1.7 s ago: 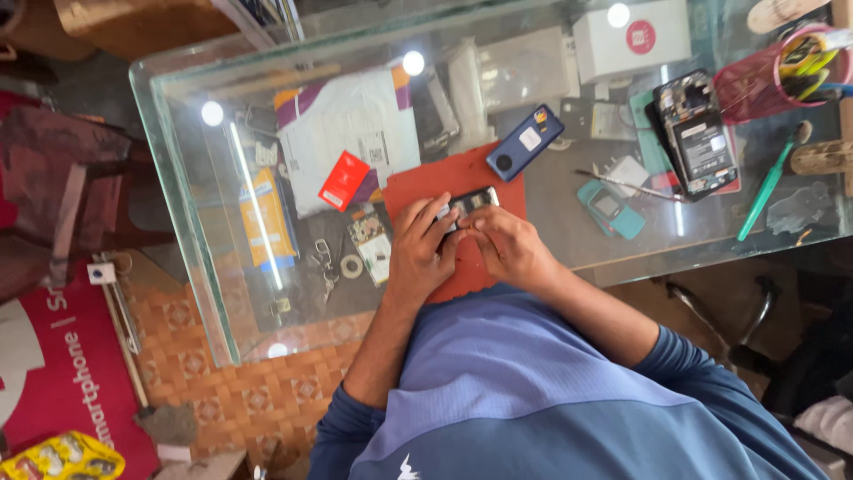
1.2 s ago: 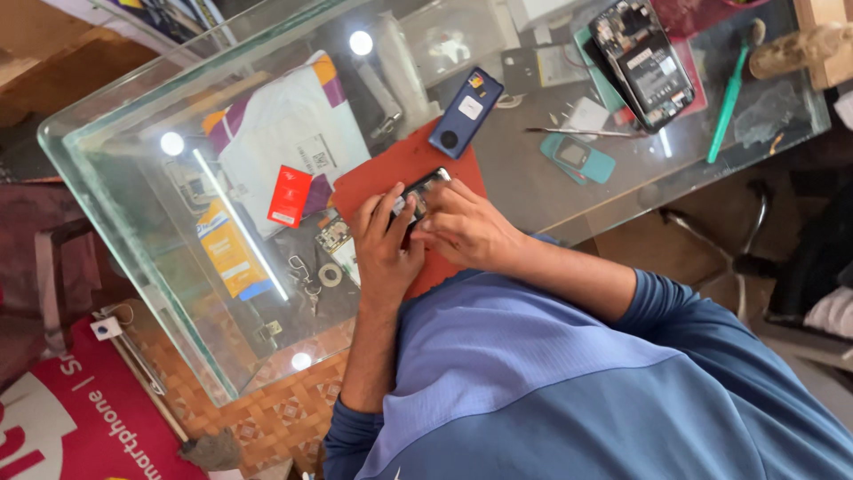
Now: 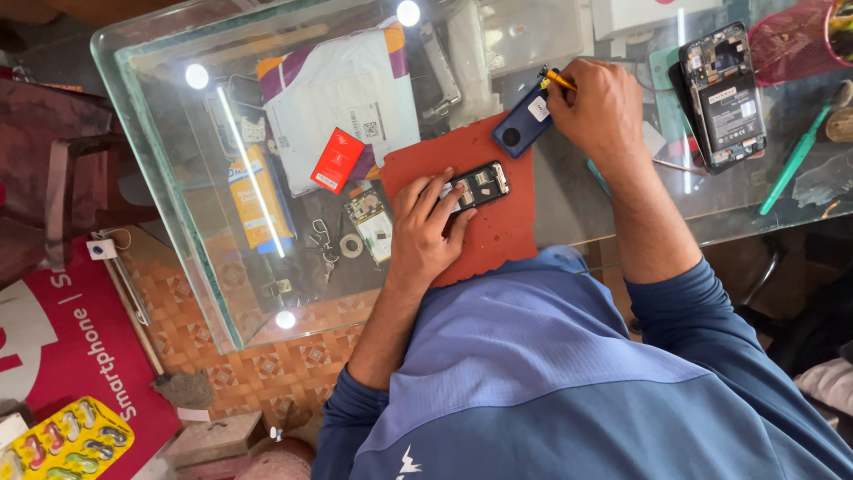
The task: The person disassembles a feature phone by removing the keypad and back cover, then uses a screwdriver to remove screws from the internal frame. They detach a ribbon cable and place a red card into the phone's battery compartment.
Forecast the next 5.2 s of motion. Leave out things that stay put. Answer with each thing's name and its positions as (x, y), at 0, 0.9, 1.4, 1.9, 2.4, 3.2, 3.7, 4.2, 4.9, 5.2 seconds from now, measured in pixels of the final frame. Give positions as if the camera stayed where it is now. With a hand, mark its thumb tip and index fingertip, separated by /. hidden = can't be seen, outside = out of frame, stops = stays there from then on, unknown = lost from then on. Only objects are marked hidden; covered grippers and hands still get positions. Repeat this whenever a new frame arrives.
orange precision screwdriver: (562, 81) (551, 83) (506, 215) (520, 218) (502, 239) (517, 161) (512, 153) (512, 149) (516, 155) (518, 158)
left hand: (472, 212)/(459, 186) (469, 218)/(454, 190) (482, 235)/(479, 225) (439, 243)/(431, 241) (457, 244)/(427, 239) (483, 179)/(474, 150) (469, 180)/(476, 147) (504, 199)/(469, 159) stops
right hand: (554, 87)/(565, 85) (555, 88)/(568, 83) (488, 223)/(502, 226) (504, 223)/(537, 196) (495, 247)/(538, 241) (518, 169)/(537, 165) (510, 160)/(530, 143) (495, 157)/(526, 137) (509, 160)/(556, 141) (494, 165)/(529, 147)

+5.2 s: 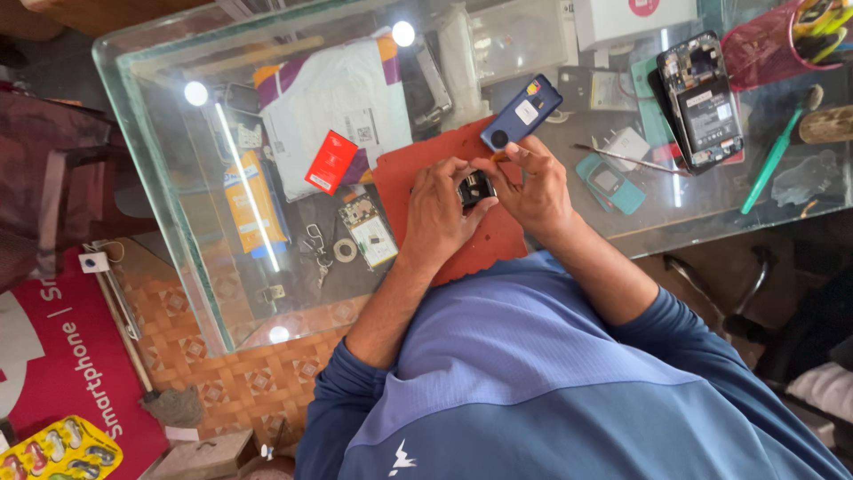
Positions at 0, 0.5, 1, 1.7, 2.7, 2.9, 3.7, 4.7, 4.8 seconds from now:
orange precision screwdriver: (503, 156) (492, 153) (509, 145) (542, 90) (480, 224) (469, 223) (454, 238) (408, 219) (405, 215)
left hand: (497, 200)/(462, 161) (491, 200)/(461, 162) (497, 201)/(464, 163) (486, 195)/(460, 159) (462, 240)/(459, 233) (442, 244)/(439, 240) (434, 248)/(425, 242) (407, 237)/(396, 218) (412, 231)/(393, 209)
right hand: (480, 164)/(512, 144) (489, 160)/(510, 144) (495, 151)/(529, 127) (534, 94)/(539, 86) (466, 232)/(483, 229) (472, 226)/(467, 217) (451, 246)/(479, 236) (421, 219)/(415, 220) (413, 221)/(413, 220)

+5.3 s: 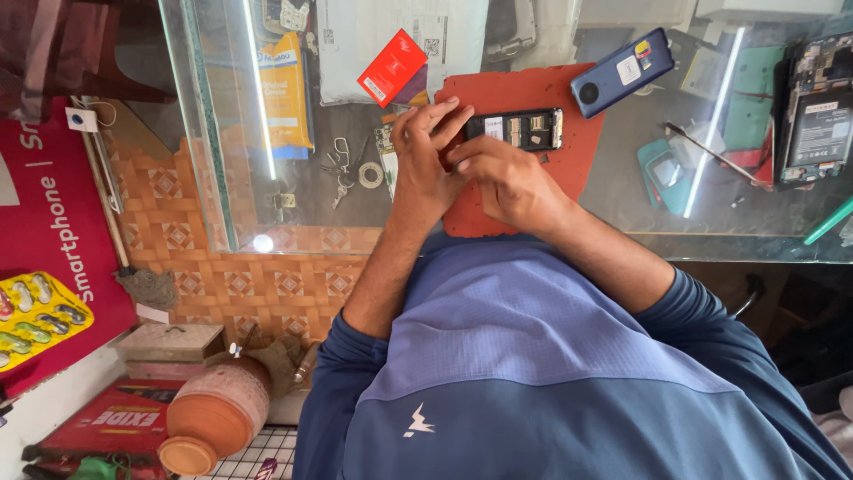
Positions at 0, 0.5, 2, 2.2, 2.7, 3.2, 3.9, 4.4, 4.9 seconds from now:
black feature phone body: (513, 131) (515, 128) (500, 143) stops
orange precision screwdriver: (467, 154) (463, 153) (695, 36) (672, 38) (670, 35) (548, 178) (610, 198) (578, 203) (570, 219)
left hand: (479, 153)/(463, 107) (475, 157)/(466, 106) (488, 174)/(453, 119) (480, 160)/(452, 116) (464, 150)/(452, 136) (524, 186)/(520, 176) (519, 195)/(526, 181) (525, 200)/(526, 189) (527, 205)/(526, 189)
right hand: (468, 171)/(467, 162) (471, 170)/(484, 163) (683, 39)/(696, 32) (666, 50)/(670, 46) (665, 49)/(676, 49) (525, 179)/(541, 178) (582, 198)/(656, 199) (561, 206)/(623, 214) (546, 216)/(587, 219)

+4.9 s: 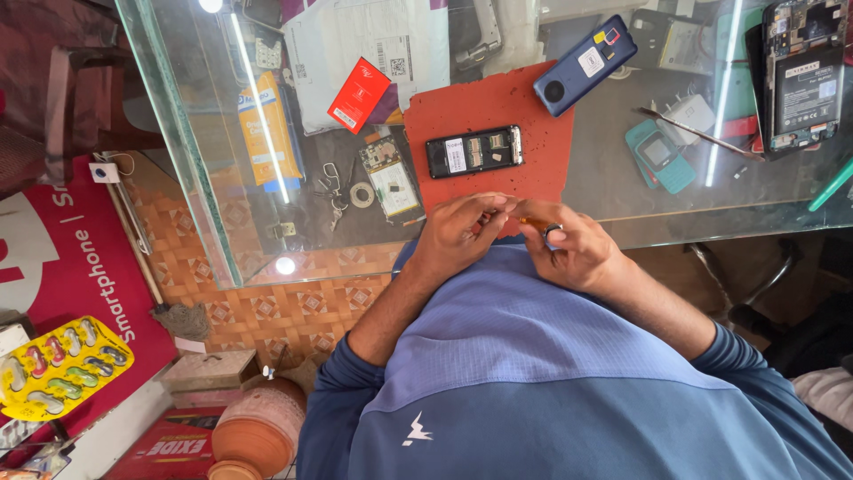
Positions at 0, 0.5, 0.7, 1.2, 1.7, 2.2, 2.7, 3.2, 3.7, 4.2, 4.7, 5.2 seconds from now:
orange precision screwdriver: (538, 227) (537, 171) (535, 169) (538, 167) (534, 170) (540, 165) (519, 168) (518, 179) (532, 187) (531, 191) (524, 184) (538, 172)
left hand: (505, 213)/(502, 198) (513, 170)/(514, 160) (490, 180)/(513, 161) (486, 178)/(511, 160) (513, 163)/(493, 125) (513, 161)/(492, 127) (506, 166)/(485, 130) (508, 180)/(482, 136) (515, 180)/(490, 143) (515, 182)/(490, 147) (514, 174)/(491, 143) (511, 171)/(494, 139)
right hand: (519, 225)/(549, 227) (534, 169)/(563, 175) (533, 168)/(561, 174) (535, 166)/(563, 171) (526, 168)/(549, 173) (520, 162)/(560, 165) (519, 177)/(542, 166) (506, 181)/(541, 171) (517, 165)/(572, 156) (512, 168)/(568, 159) (516, 168)/(549, 163) (509, 170)/(556, 166)

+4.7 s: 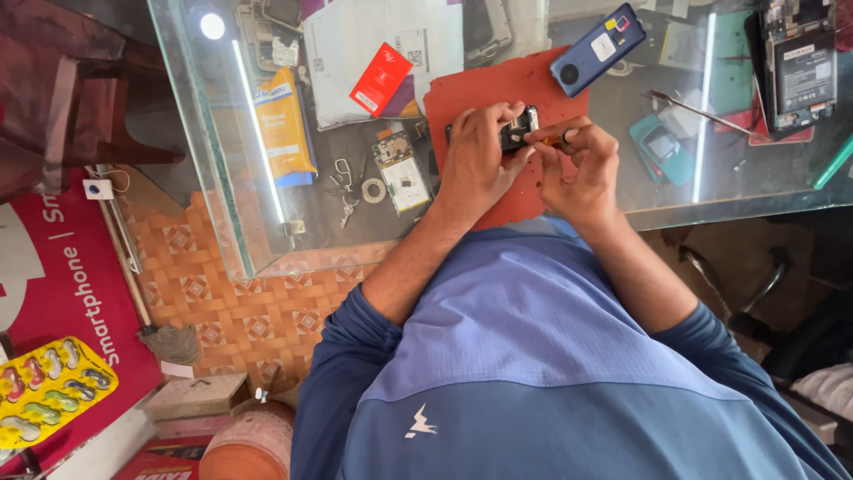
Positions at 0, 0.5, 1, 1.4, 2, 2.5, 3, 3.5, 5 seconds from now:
black feature phone body: (496, 132) (501, 127) (502, 123) (510, 121) (507, 156) (506, 150) (505, 133) (505, 133) (520, 154)
orange precision screwdriver: (552, 139) (555, 137) (558, 134) (683, 61) (699, 67) stops
small yellow SIM card: (610, 24) (610, 24) (610, 24) (610, 24) (610, 24) (584, 77) (555, 136) (547, 151) (555, 166)
left hand: (530, 149)/(509, 114) (526, 147)/(512, 110) (529, 141)/(515, 103) (520, 143)/(514, 83) (538, 148)/(513, 119) (531, 139)/(500, 95) (554, 143)/(560, 127) (545, 153)/(545, 141) (527, 185)/(523, 121)
right hand: (535, 138)/(570, 126) (526, 143)/(577, 130) (542, 136)/(579, 128) (663, 89)/(713, 40) (634, 29)/(639, 18) (621, 25)/(632, 24) (573, 122)/(567, 122) (569, 147)/(571, 140) (566, 155)/(583, 153)

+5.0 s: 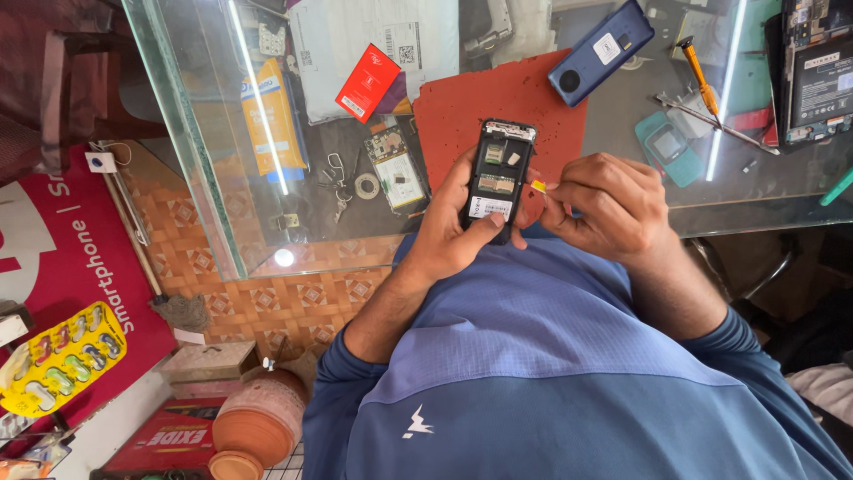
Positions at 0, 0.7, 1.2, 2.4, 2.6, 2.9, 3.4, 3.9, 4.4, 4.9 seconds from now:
black feature phone body: (497, 180) (502, 185) (508, 171) (473, 219) (480, 224) (488, 230) (493, 234) (495, 234) (496, 238) (499, 241)
small yellow SIM card: (538, 185) (559, 184) (538, 173) (499, 230) (499, 236) (504, 245) (504, 248) stops
left hand: (504, 211)/(503, 143) (498, 203)/(488, 140) (500, 195)/(487, 160) (496, 186)/(488, 144) (499, 189)/(495, 152) (509, 196)/(512, 161) (514, 197)/(516, 170) (517, 196)/(521, 171) (520, 205)/(529, 174) (522, 210)/(531, 176)
right hand: (544, 184)/(560, 186) (556, 176)/(579, 178) (539, 175)/(557, 181) (514, 252)/(512, 237) (519, 264)/(511, 245) (518, 263)/(515, 243) (517, 263)/(517, 249) (520, 258)/(516, 244) (518, 256)/(520, 242) (522, 260)/(526, 240)

